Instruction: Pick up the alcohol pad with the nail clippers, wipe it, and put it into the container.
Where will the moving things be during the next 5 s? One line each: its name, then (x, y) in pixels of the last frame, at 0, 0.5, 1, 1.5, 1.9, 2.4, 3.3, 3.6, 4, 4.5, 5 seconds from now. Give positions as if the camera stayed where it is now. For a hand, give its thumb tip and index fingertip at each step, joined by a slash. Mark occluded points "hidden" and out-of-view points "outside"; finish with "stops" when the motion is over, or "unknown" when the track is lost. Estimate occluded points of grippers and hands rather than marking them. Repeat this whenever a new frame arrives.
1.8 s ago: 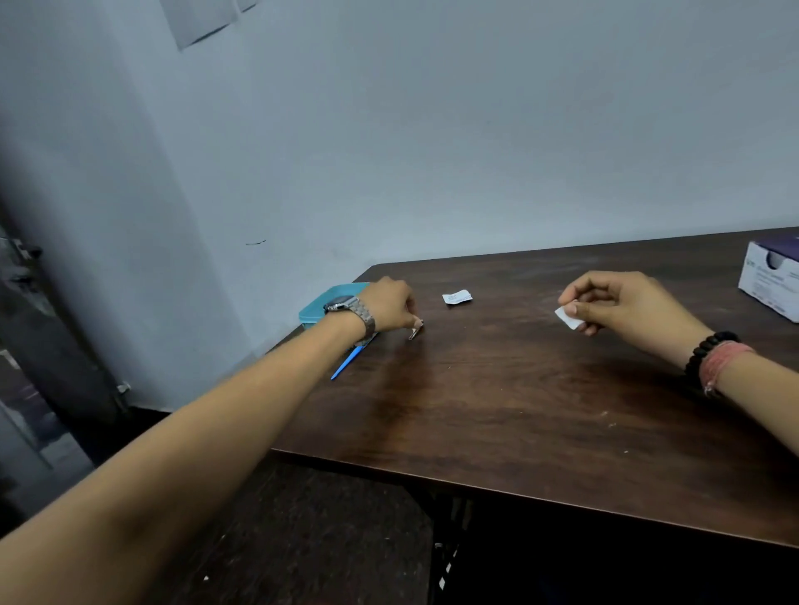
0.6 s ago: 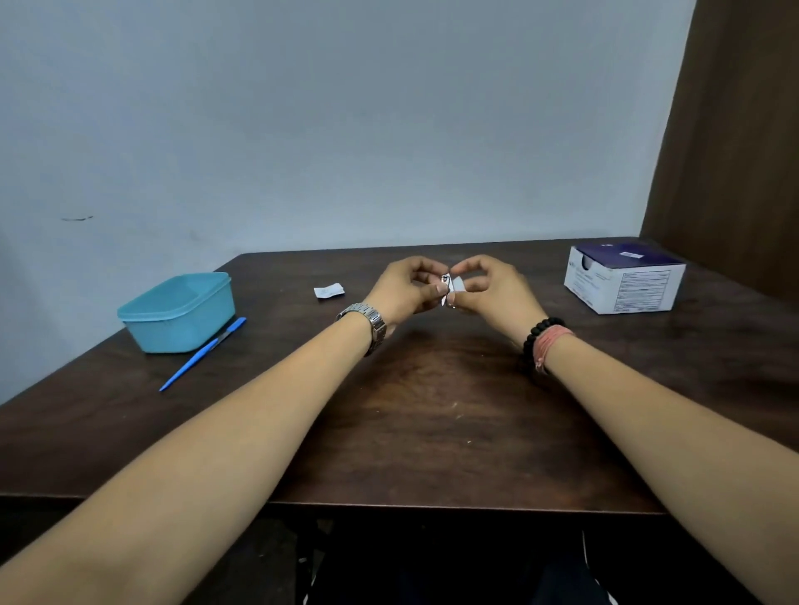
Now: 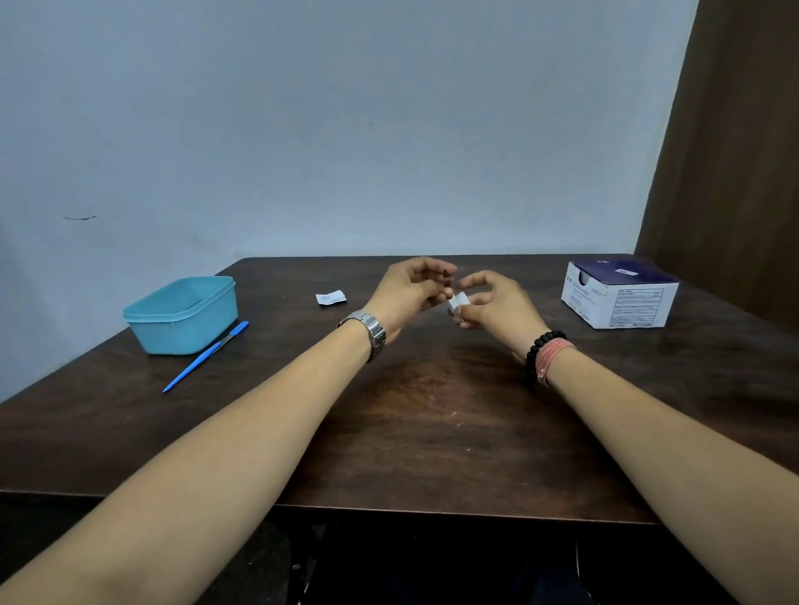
white alcohol pad: (458, 301) (449, 304) (452, 300) (449, 300) (448, 298) (446, 297) (442, 295) (447, 298) (452, 294) (468, 279) (469, 278)
metal nail clippers: (448, 289) (439, 291) (447, 290) (441, 287) (442, 289) (435, 287) (425, 280) (435, 285) (447, 297) (465, 279) (467, 280)
left hand: (441, 291)/(454, 274) (440, 277)/(441, 275) (451, 279)/(451, 276) (446, 274)/(443, 274) (445, 276)/(445, 275) (439, 274)/(436, 274) (429, 273)/(427, 273) (438, 277)/(438, 278) (436, 292)/(437, 290) (457, 300)/(462, 293) (458, 298)/(460, 299)
right hand: (456, 313)/(459, 290) (449, 307)/(453, 301) (446, 303)/(452, 294) (447, 306)/(457, 301) (448, 303)/(456, 299) (447, 302)/(454, 300) (451, 301)/(452, 301) (448, 298)/(449, 296) (448, 300)/(441, 294) (457, 285)/(460, 279) (457, 285)/(460, 283)

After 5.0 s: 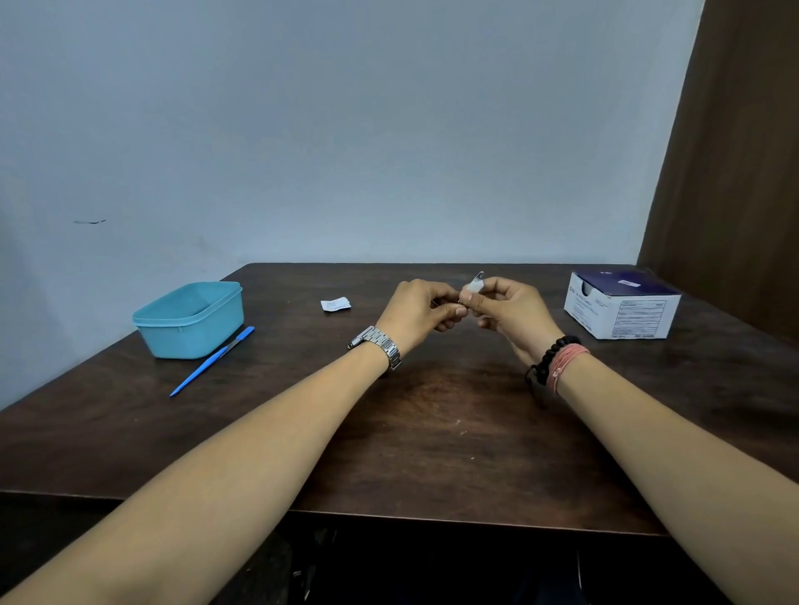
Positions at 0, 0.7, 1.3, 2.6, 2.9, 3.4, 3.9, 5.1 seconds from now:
white alcohol pad: (473, 287) (492, 273) (474, 285) hidden (473, 280) (467, 287) (466, 298) (460, 294)
metal nail clippers: (471, 289) (472, 287) (465, 289) (466, 281) (466, 276) (458, 284) (456, 286) (449, 283)
left hand: (462, 307)/(464, 308) (466, 297)/(455, 302) (465, 297)/(459, 298) (464, 280)/(470, 293) (457, 279)/(472, 289) (469, 295)/(457, 304) (465, 286)/(459, 280) (459, 292)/(452, 282)
right hand: (461, 294)/(464, 292) (482, 273)/(478, 274) (472, 288)/(477, 287) (461, 287)/(468, 288) (462, 284)/(471, 281) (464, 293)/(467, 290) (458, 291)/(463, 291) (456, 302)/(453, 295)

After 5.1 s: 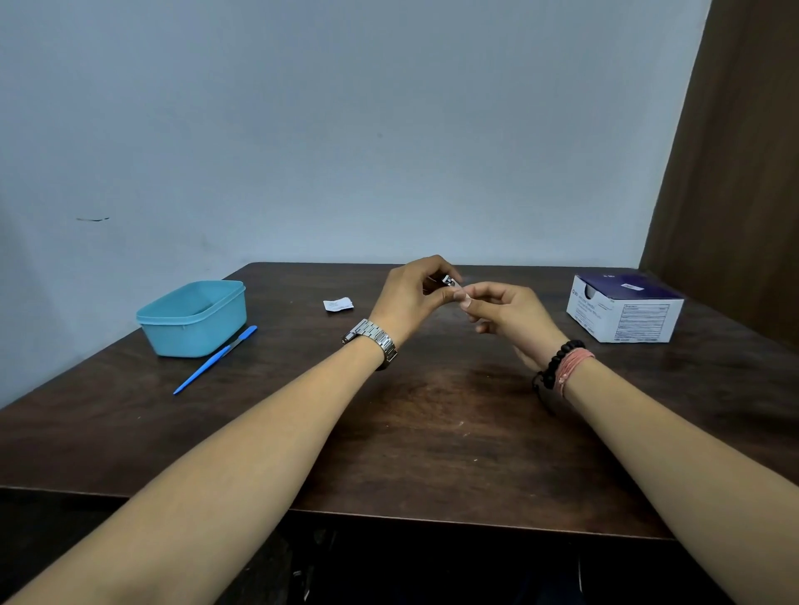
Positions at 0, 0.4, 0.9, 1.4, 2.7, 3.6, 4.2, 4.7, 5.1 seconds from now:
white alcohol pad: (463, 296) (466, 291) (466, 297) (468, 302) (470, 300) (466, 297) (477, 281) (476, 286) (464, 317)
right hand: (460, 303)/(457, 297) (464, 296)/(461, 290) (464, 300)/(461, 292) (466, 292)/(461, 292) (468, 292)/(463, 294) (469, 297)/(471, 285) (476, 288)/(480, 277) (472, 289)/(476, 282) (467, 295)/(470, 299)

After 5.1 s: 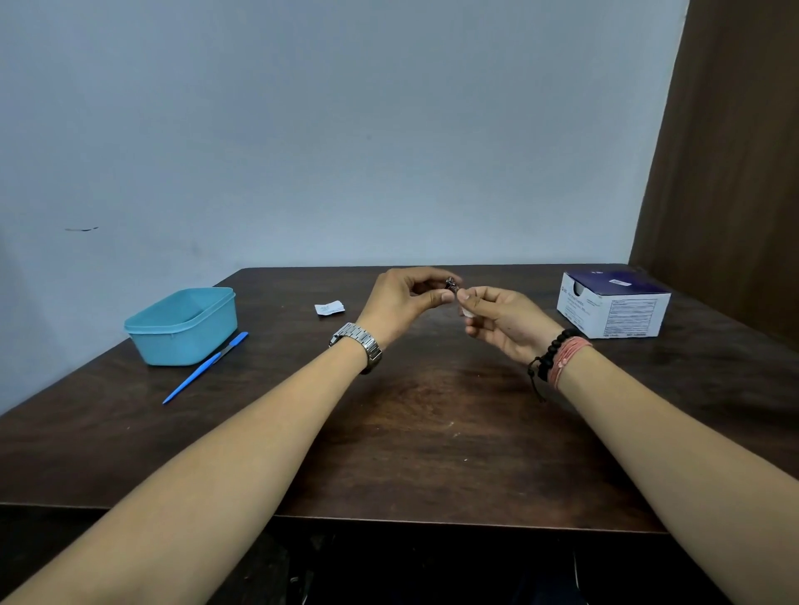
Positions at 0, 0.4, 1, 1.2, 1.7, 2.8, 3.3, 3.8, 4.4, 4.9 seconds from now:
white alcohol pad: (453, 317) (442, 347) (447, 322) (448, 299) (451, 302) (452, 302) (453, 307) (453, 308) (450, 305) (450, 297)
metal nail clippers: (451, 286) (451, 277) (431, 275) (430, 278) (435, 284) (442, 295) (444, 293) (446, 292) (444, 291) (443, 285)
left hand: (454, 295)/(458, 280) (455, 292)/(460, 278) (440, 285)/(439, 273) (441, 287)/(440, 276) (447, 287)/(444, 281) (444, 283)/(443, 284) (450, 288)/(457, 277) (450, 297)/(461, 272) (444, 294)/(460, 273) (445, 286)/(458, 266)
right hand: (456, 295)/(459, 299) (444, 323)/(452, 317) (450, 320)/(447, 312) (454, 301)/(456, 292) (450, 296)/(453, 294) (449, 297)/(453, 296) (451, 301)/(459, 295) (451, 302)/(448, 304) (446, 297)/(435, 314) (445, 293)/(439, 310)

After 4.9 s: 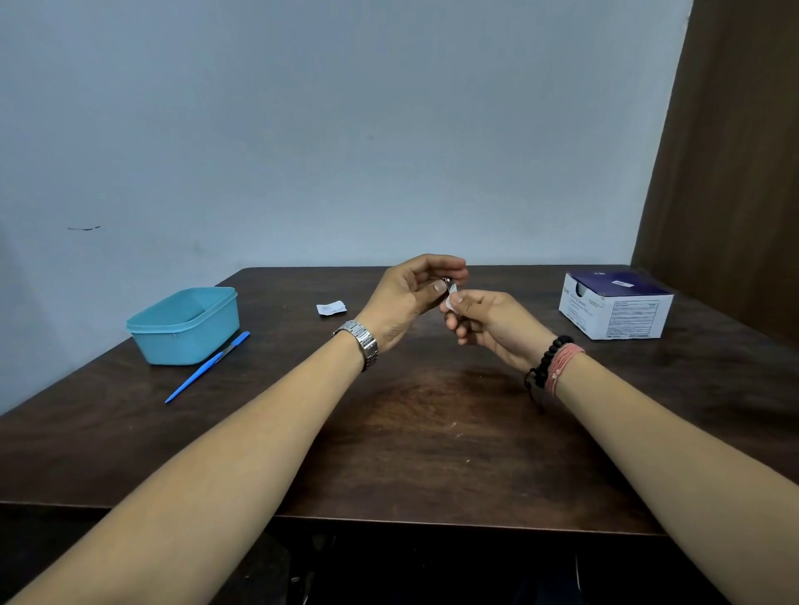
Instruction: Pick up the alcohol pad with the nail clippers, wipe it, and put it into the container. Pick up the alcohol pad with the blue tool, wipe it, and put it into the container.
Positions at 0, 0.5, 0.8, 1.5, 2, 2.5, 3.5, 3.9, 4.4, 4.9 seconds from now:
white alcohol pad: (452, 297) (452, 298) (455, 304) (434, 312) (433, 317) stops
metal nail clippers: (446, 286) (444, 281) (422, 270) (310, 248) (183, 273) hidden hidden hidden hidden hidden
blue cuticle pusher: (194, 378) (194, 378) (194, 378) (194, 378) (194, 378) (194, 378) (194, 378) (200, 368) (234, 379) (214, 399)
left hand: (448, 287)/(460, 266) (440, 281)/(452, 261) (415, 264)/(425, 245) (306, 241)/(312, 229) (186, 261)/(193, 256) (196, 305)/(200, 304) (197, 341)/(189, 346) (197, 373)/(193, 371) (224, 350)/(234, 352) (228, 323)/(241, 324)
right hand: (448, 294)/(441, 311) (449, 299)/(438, 304) (446, 306)/(450, 306) (436, 313)/(438, 321) (432, 318)/(436, 326) (433, 319)/(434, 328) stops

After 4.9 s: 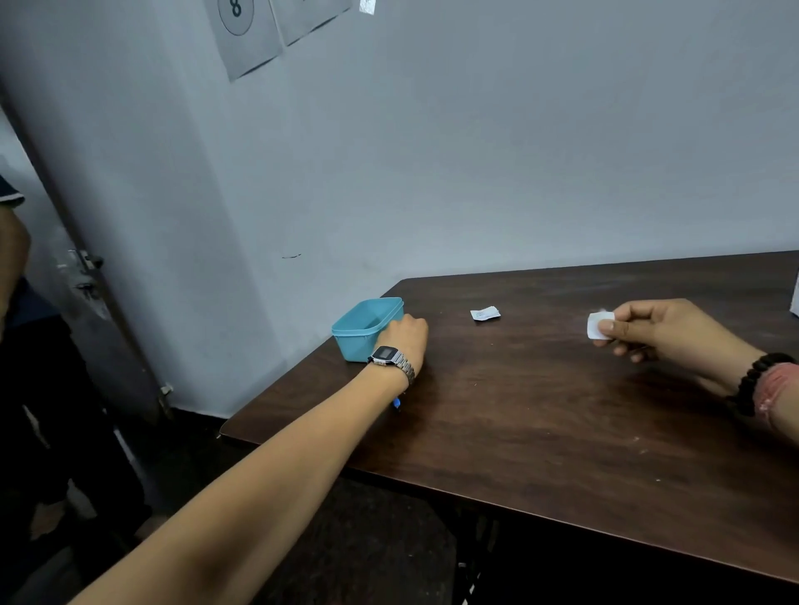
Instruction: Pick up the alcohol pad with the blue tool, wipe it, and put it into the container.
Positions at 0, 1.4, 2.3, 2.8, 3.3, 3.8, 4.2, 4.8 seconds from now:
white alcohol pad: (599, 324) (637, 315) (627, 316) (642, 302) (641, 305) (659, 288) (659, 289) (669, 281)
blue-handled nail file: hidden (620, 310) (597, 298) (631, 310) (633, 317) (644, 318) (642, 317) (648, 309)
left hand: (400, 328)/(408, 329) (608, 294)/(614, 291) (585, 278)/(591, 280) (630, 300)/(632, 291) (636, 316)/(631, 286) (643, 321)/(641, 296) (639, 317)/(638, 293) (646, 327)/(640, 310)
right hand: (600, 327)/(601, 339) (635, 308)/(639, 314) (633, 312)/(627, 313) (632, 303)/(645, 297) (635, 301)/(640, 297) (653, 285)/(653, 297) (652, 288)/(652, 295) (664, 279)/(662, 290)

